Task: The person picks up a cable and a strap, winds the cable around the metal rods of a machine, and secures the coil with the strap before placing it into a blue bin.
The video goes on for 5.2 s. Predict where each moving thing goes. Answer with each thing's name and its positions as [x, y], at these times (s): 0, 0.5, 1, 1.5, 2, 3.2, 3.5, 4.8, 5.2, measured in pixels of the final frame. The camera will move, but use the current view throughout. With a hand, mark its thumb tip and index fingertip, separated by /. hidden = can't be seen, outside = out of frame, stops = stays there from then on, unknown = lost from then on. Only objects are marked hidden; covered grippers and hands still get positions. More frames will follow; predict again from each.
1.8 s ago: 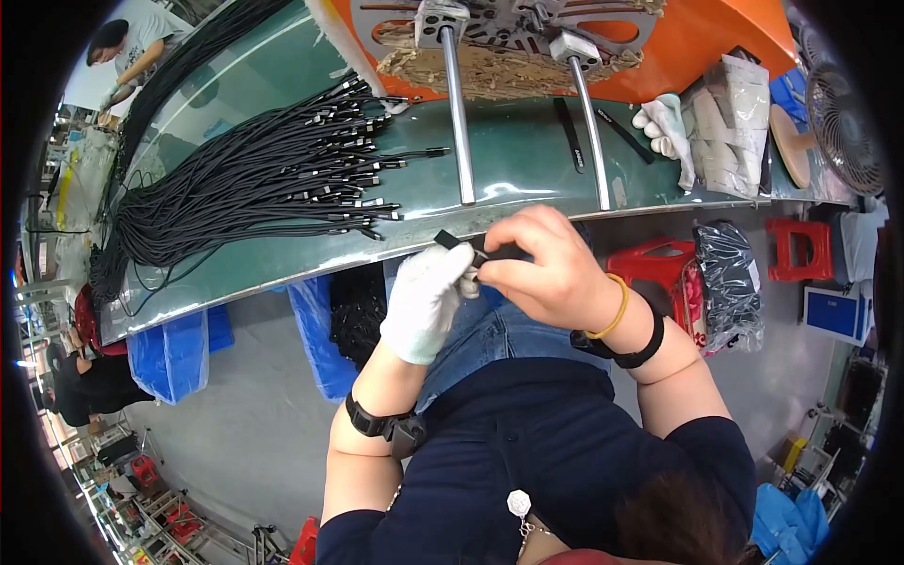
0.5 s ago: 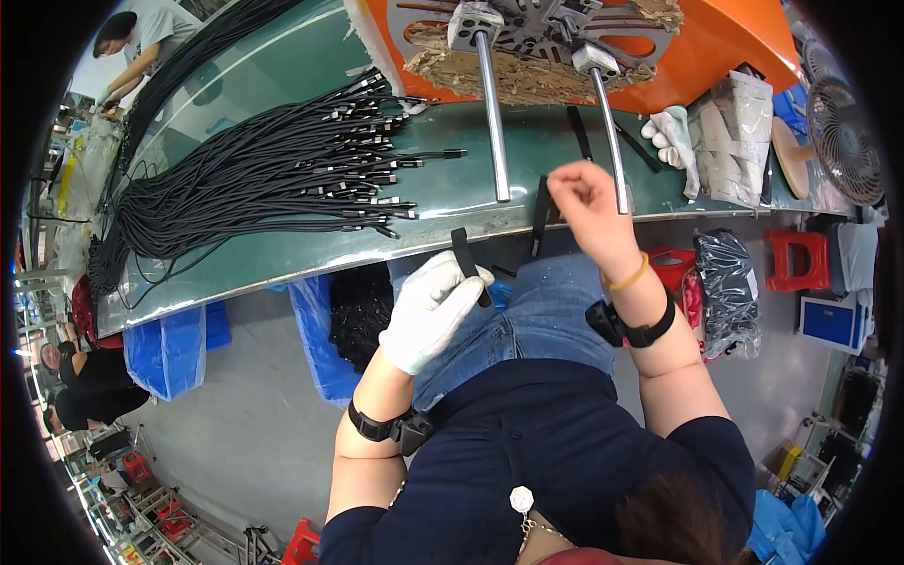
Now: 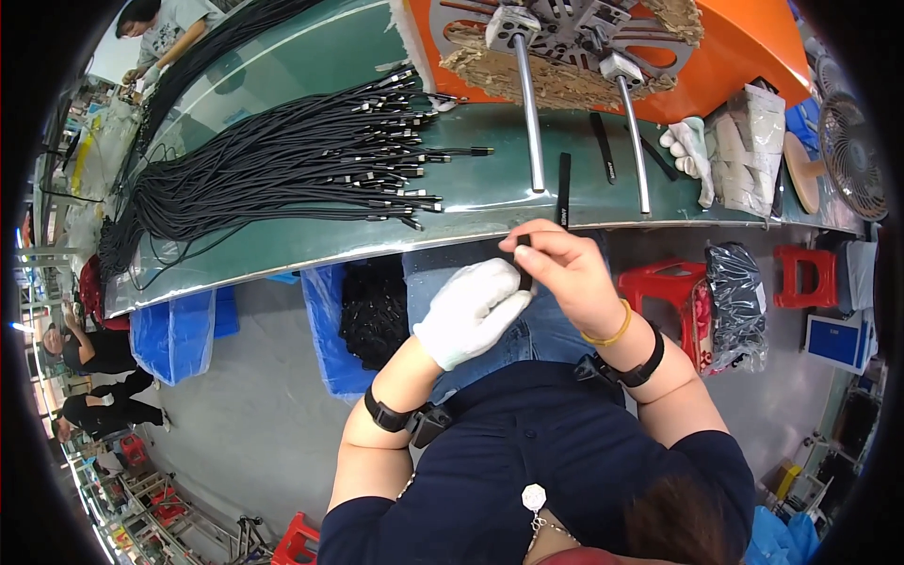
black velcro strap: [524, 263] [470, 233] [534, 311] [538, 339] [571, 275] [547, 253] hidden hidden hidden
black braided USB cable: hidden hidden hidden hidden [408, 206] [402, 258] [396, 256] [478, 82] [585, 109]
left hand: [523, 302]/[522, 290] [438, 252]/[437, 247] [496, 303]/[512, 320] [456, 297]/[470, 307] [396, 212]/[395, 199] [522, 274]/[532, 248] [534, 293]/[542, 246] [352, 117]/[359, 88] [521, 148]/[551, 125]
right hand: [521, 251]/[503, 240] [542, 258]/[527, 225] [551, 352]/[519, 300] [544, 346]/[519, 347] [560, 286]/[556, 276] [558, 269]/[546, 239] [543, 296]/[527, 279] [747, 149]/[748, 134] [739, 177]/[737, 156]

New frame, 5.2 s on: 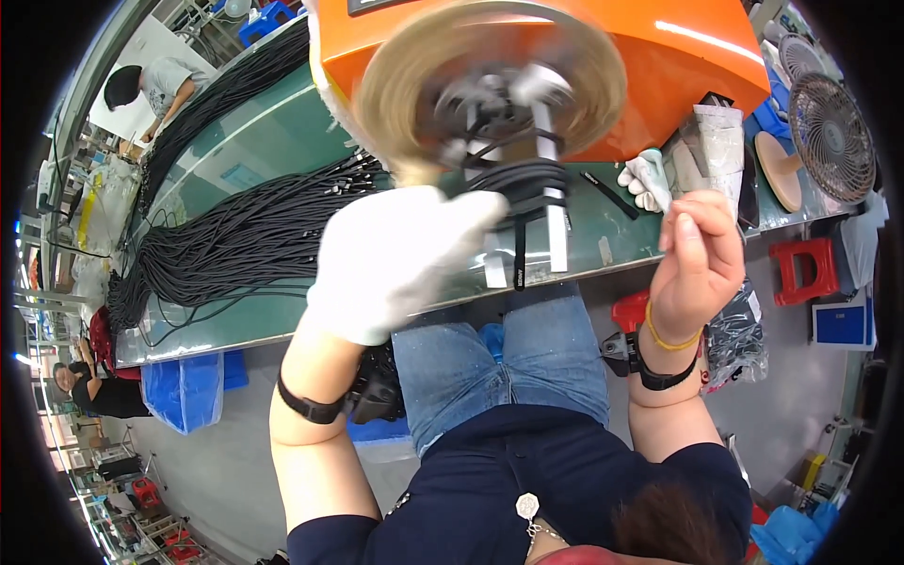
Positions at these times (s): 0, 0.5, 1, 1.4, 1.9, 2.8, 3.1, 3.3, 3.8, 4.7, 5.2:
black velcro strap: hidden hidden hidden hidden [507, 372] [505, 353] [512, 377] [506, 371] [488, 353] [462, 327] [497, 352]
black braided USB cable: [514, 184] [495, 188] [491, 186] [492, 341] [528, 374] [482, 331] [486, 331] [506, 369] [503, 332] [483, 318] [502, 349]
left hand: [459, 230]/[481, 207] [516, 268]/[480, 206] [503, 172]/[525, 158] [527, 383]/[533, 366] [541, 419]/[549, 414] [501, 363]/[480, 376] [497, 361]/[470, 381] [517, 388]/[493, 395] [514, 383]/[503, 383] [461, 327]/[450, 308] [507, 370]/[495, 355]
right hand: [681, 219]/[675, 199] [546, 232]/[534, 211] [541, 164]/[541, 154] [566, 369]/[568, 349] [504, 387]/[516, 355] [515, 363]/[499, 340] [539, 416]/[516, 412] [531, 393]/[514, 385] [505, 347]/[497, 335] [472, 346]/[470, 308] [512, 315]/[504, 320]

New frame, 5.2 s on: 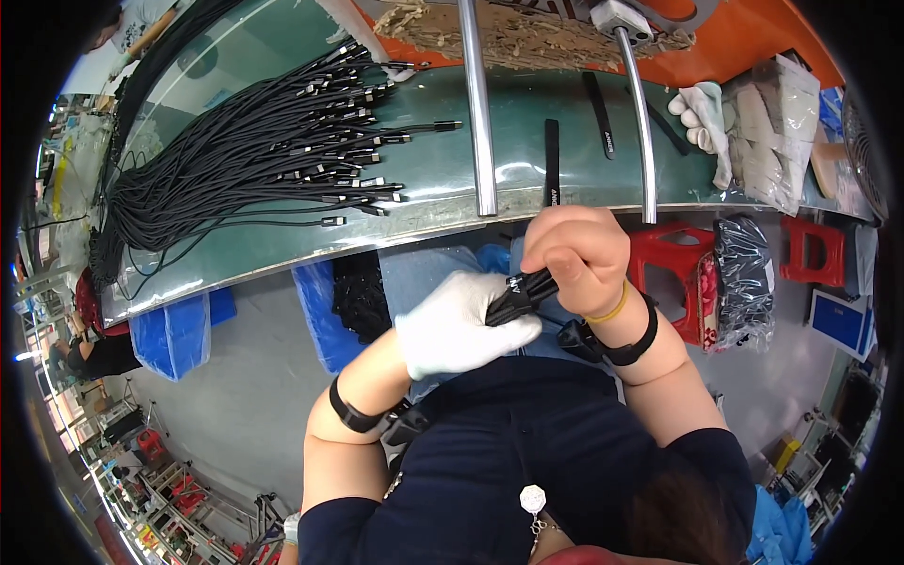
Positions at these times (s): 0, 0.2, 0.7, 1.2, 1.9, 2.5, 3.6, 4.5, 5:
black velcro strap: [514, 299] [522, 320] [511, 281] [512, 290] [506, 292] [503, 276] hidden hidden hidden
black velcro strap: [552, 164] [552, 164] [552, 164] [552, 164] [552, 164] [552, 164] [552, 164] [556, 198] [584, 243]
black braided USB cable: [520, 297] [525, 316] [521, 275] [516, 279] [505, 290] [492, 240] hidden hidden hidden
black braided USB cable: hidden hidden hidden hidden hidden hidden hidden [317, 213] [373, 244]
left hand: [522, 318]/[507, 298] [531, 365]/[517, 371] [542, 326]/[515, 329] [527, 314]/[503, 333] [526, 318]/[503, 333] [488, 282]/[463, 302] [367, 344]/[349, 333] [314, 212]/[304, 207] [542, 290]/[548, 270]
right hand: [546, 261]/[526, 260] [568, 265]/[536, 279] [560, 228]/[538, 243] [538, 237]/[526, 230] [551, 303]/[534, 293] [566, 324]/[551, 309] [560, 167]/[569, 155] [538, 205]/[536, 189] [587, 244]/[581, 205]

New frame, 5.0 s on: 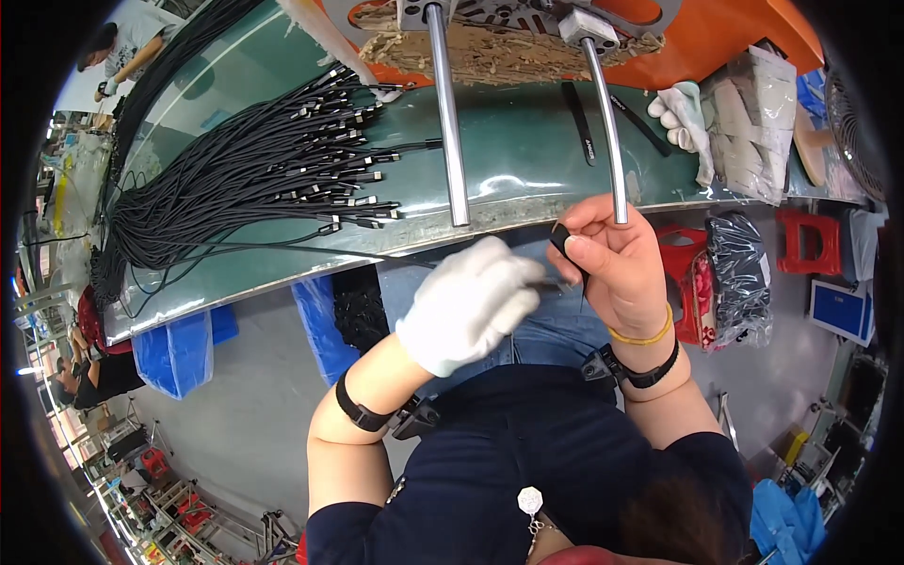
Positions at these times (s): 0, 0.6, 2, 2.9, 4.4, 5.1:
black velcro strap: [566, 247] [560, 255] [498, 54] hidden hidden hidden
black braided USB cable: [370, 257] [378, 273] [472, 31] [540, 95] [498, 329] [527, 343]
left hand: [532, 295]/[536, 275] [508, 286]/[510, 311] [390, 57]/[384, 35] [411, 164]/[443, 118] [547, 333]/[554, 315] [562, 378]/[552, 373]
right hand: [571, 248]/[563, 212] [572, 253]/[562, 226] [576, 31]/[580, 12] [703, 177]/[711, 150] [511, 342]/[510, 322] [515, 332]/[524, 308]

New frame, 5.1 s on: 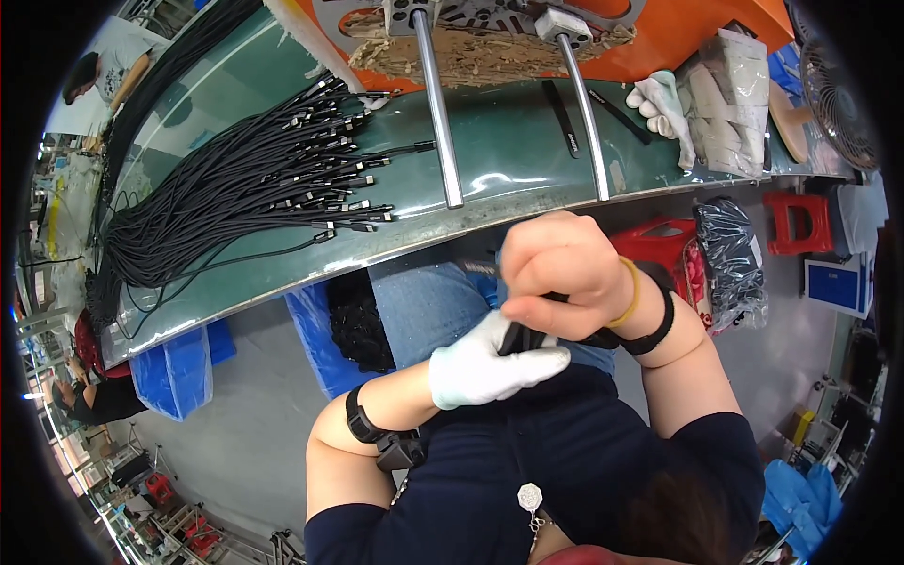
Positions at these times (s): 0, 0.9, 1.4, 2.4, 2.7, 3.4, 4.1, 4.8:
black velcro strap: hidden hidden hidden [503, 295] [509, 317] [540, 360] [496, 268] [476, 258]
black braided USB cable: [525, 331] [507, 291] [515, 310] [471, 271] [472, 260] [558, 356] [517, 244] [504, 263]
left hand: [563, 364]/[552, 361] [526, 344]/[502, 366] [516, 366]/[491, 380] [494, 320]/[472, 345] [485, 305]/[442, 337] [546, 386]/[532, 371] [521, 280]/[505, 287] [469, 266]/[461, 227]
right hand: [513, 318]/[520, 295] [536, 311]/[507, 266] [561, 267]/[538, 253] [526, 320]/[509, 307] [557, 355]/[526, 347] [534, 338]/[516, 329] [521, 257]/[518, 249] [477, 286]/[466, 256]

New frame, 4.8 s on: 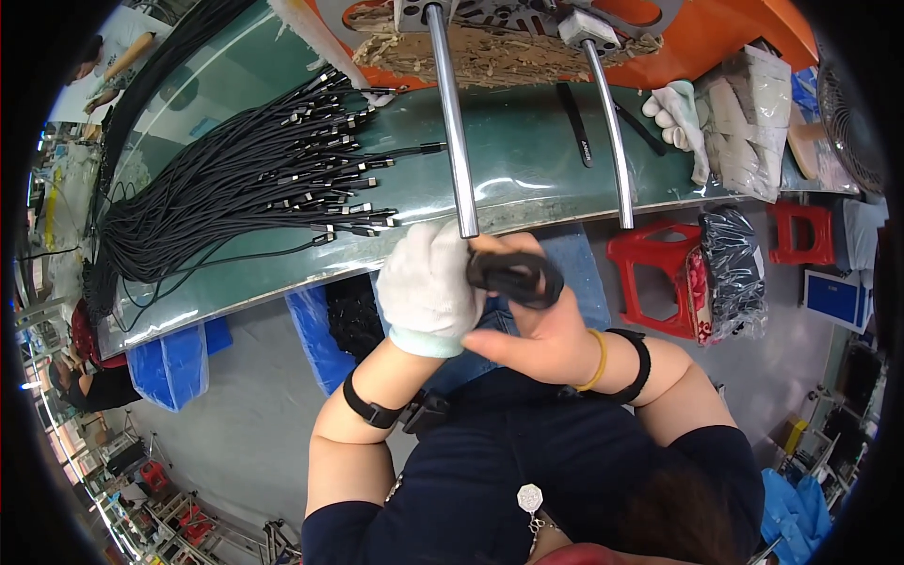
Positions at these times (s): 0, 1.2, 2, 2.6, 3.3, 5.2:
black velcro strap: [575, 124] [540, 164] [558, 258] [542, 277] [625, 273] hidden
black braided USB cable: hidden [319, 236] [361, 290] [362, 291] [504, 204] [522, 118]
left hand: [472, 274]/[466, 236] [314, 244]/[306, 234] [499, 298]/[505, 293] [487, 292]/[493, 289] [549, 191]/[558, 147] [510, 208]/[521, 129]
right hand: [480, 302]/[471, 270] [535, 168]/[536, 158] [567, 271]/[549, 240] [561, 295]/[547, 264] [594, 223]/[602, 175] [590, 170]/[584, 142]

